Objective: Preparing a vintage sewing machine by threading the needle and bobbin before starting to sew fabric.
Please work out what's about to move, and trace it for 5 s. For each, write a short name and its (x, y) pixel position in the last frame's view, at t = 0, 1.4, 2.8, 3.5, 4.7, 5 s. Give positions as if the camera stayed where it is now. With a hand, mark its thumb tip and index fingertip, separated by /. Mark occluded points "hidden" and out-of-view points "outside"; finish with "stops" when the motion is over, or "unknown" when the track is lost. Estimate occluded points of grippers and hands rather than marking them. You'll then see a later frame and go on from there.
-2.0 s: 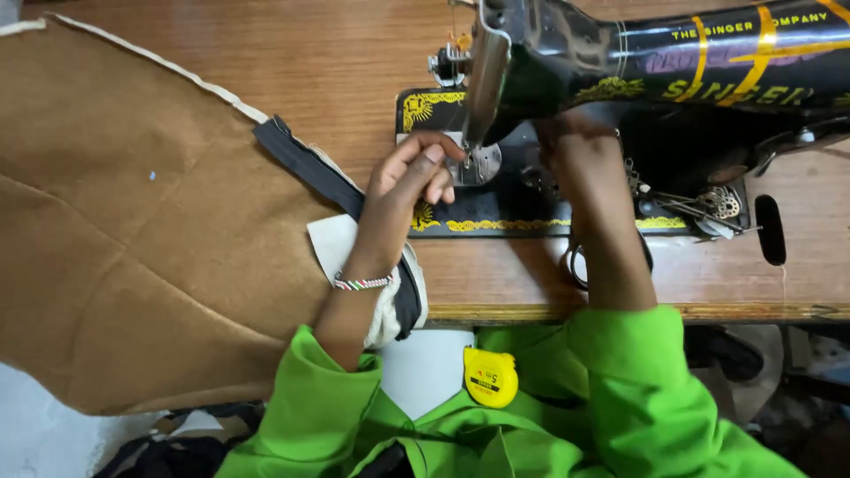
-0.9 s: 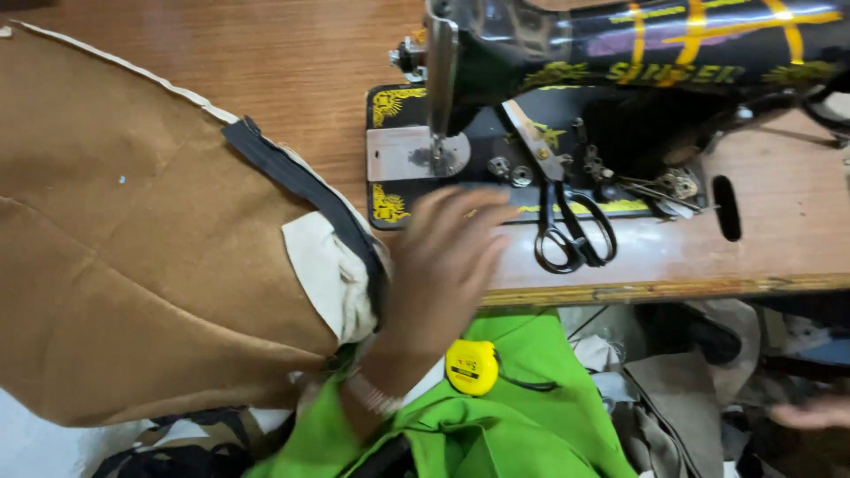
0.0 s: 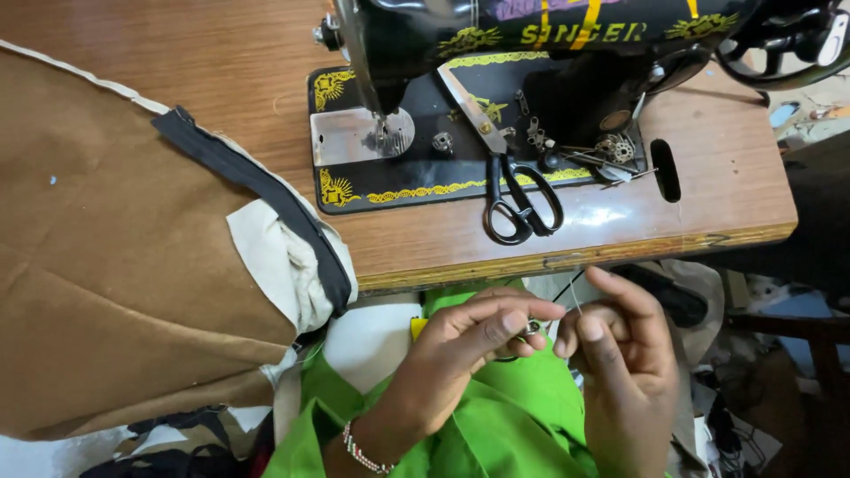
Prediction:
small metal bobbin: (531, 328) (528, 377) (497, 319) (478, 307) (524, 324) hidden
white sewing thread: (576, 301) hidden (507, 319) (491, 327) (532, 339) hidden
left hand: (520, 315)/(558, 316) (520, 374)/(522, 367) (491, 327)/(492, 324) (471, 310)/(475, 307) (515, 334)/(521, 337) (531, 329)/(535, 330)
right hand: (591, 322)/(597, 271) (532, 355)/(525, 356) (511, 331)/(514, 324) (502, 338)/(504, 336) (546, 352)/(544, 354) (557, 348)/(554, 347)

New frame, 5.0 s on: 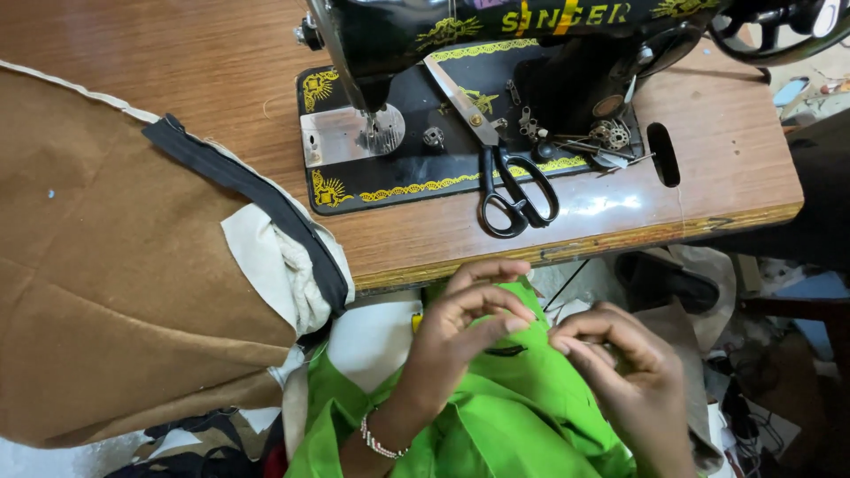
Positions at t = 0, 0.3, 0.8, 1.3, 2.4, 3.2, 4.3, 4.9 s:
small metal bobbin: hidden hidden hidden hidden hidden (533, 342) (518, 342) (658, 272)
thin metal rod: (630, 162) (630, 162) (630, 162) (630, 162) (630, 162) (625, 160) (558, 336) (672, 267)
left hand: (526, 323)/(531, 324) (546, 345)/(550, 345) (545, 328)/(549, 332) (581, 369)/(585, 368) (571, 374)/(574, 371) (524, 335)/(520, 339) (499, 331)/(511, 326) (623, 302)/(632, 277)
right hand: (555, 341)/(553, 340) (563, 336)/(558, 341) (570, 345)/(562, 346) (573, 340)/(563, 339) (575, 347)/(571, 345) (636, 163)/(641, 161) (597, 343)/(588, 334) (687, 270)/(667, 277)

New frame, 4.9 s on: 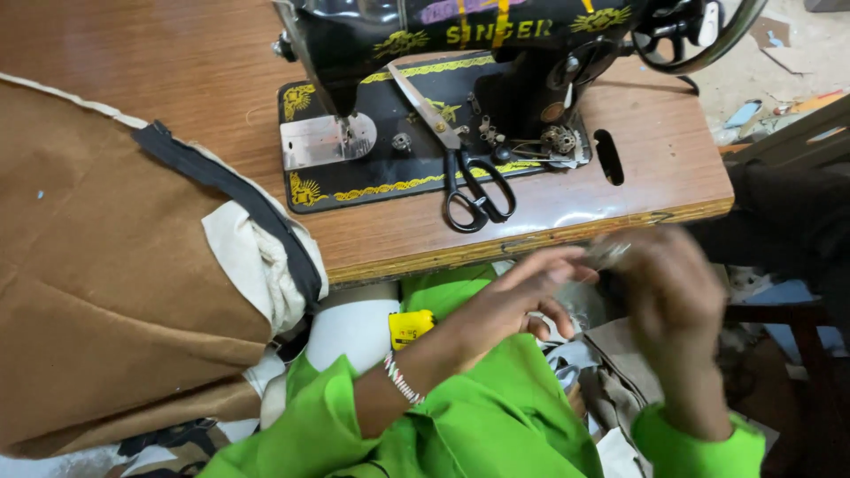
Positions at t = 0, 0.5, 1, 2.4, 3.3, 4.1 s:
small metal bobbin: (600, 255) (687, 87) (694, 82) (689, 86) stops
thin metal rod: (614, 251) (688, 85) (692, 82) (687, 83) stops
white sewing thread: hidden (691, 143) (678, 153) (673, 151) stops
left hand: (566, 277)/(582, 263) (670, 194)/(670, 211) (651, 218)/(656, 226) (647, 215)/(650, 227) stops
right hand: (625, 253)/(608, 259) (721, 85)/(699, 87) (710, 72)/(698, 84) (709, 75)/(690, 92) stops

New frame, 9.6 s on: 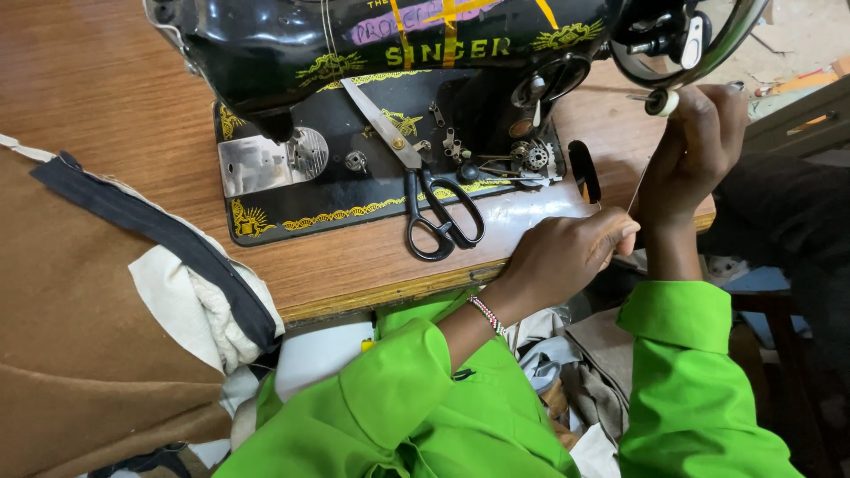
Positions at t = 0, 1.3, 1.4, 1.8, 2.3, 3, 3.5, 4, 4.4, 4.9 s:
small metal bobbin: (661, 102) (661, 102) (660, 103) (663, 102) (572, 195) outside (181, 380) (347, 395) (351, 382) (440, 349)
thin metal rod: (657, 101) (657, 101) (656, 101) (659, 102) (569, 195) (485, 349) (539, 220) (498, 210) (483, 201) (483, 201)
left hand: (617, 234)/(623, 248) (619, 233)/(624, 247) (618, 233)/(624, 248) (617, 235)/(624, 248) (540, 229)/(519, 171) outside unknown
right hand: (692, 96)/(672, 107) (689, 96)/(666, 106) (688, 96)/(667, 107) (689, 95)/(668, 109) (592, 193)/(578, 200) (509, 359)/(510, 352) (557, 235)/(562, 238) (494, 210)/(501, 213) (450, 276)/(450, 277) (442, 364)/(443, 335)

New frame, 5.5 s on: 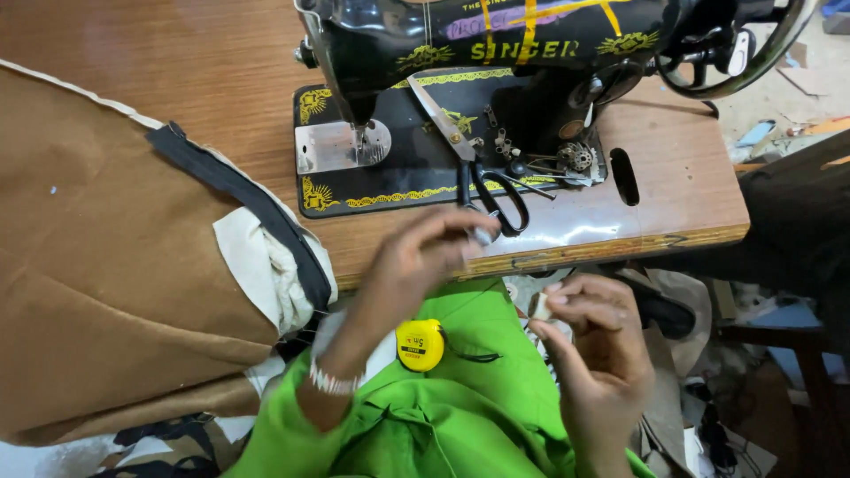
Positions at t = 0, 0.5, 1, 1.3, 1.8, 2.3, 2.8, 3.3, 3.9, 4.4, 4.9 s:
small metal bobbin: (541, 307) (504, 325) (478, 327) hidden hidden hidden hidden hidden hidden hidden hidden
silver bobbin case: (481, 236) (489, 325) (472, 327) (458, 345) (449, 345) (438, 343) (434, 321) (393, 304) (357, 265) (291, 182) hidden
black-handled scissors: (469, 161) (469, 161) (469, 161) (469, 161) (469, 161) (469, 161) (469, 161) (473, 186) (481, 394) (511, 375) (492, 232)
white sewing thread: hidden hidden hidden hidden (463, 372) (455, 377) (451, 320) hidden hidden (349, 219) (340, 181)
left hand: (474, 241)/(489, 222) (480, 334)/(496, 309) (472, 343)/(462, 317) (468, 355)/(451, 332) (449, 347)/(442, 339) (448, 361)/(426, 334) (439, 335)/(432, 312) (396, 318)/(393, 295) (358, 278)/(349, 257) (303, 193)/(288, 177) (246, 142)/(266, 131)
right hand: (533, 326)/(555, 305) (496, 342)/(524, 322) (492, 336)/(488, 323) (487, 356)/(476, 301) (499, 393)/(466, 388) (476, 382)/(458, 393) (530, 259)/(540, 267) (504, 232)/(495, 233) (576, 427)/(505, 464) (556, 425)/(533, 436) (510, 288)/(524, 273)

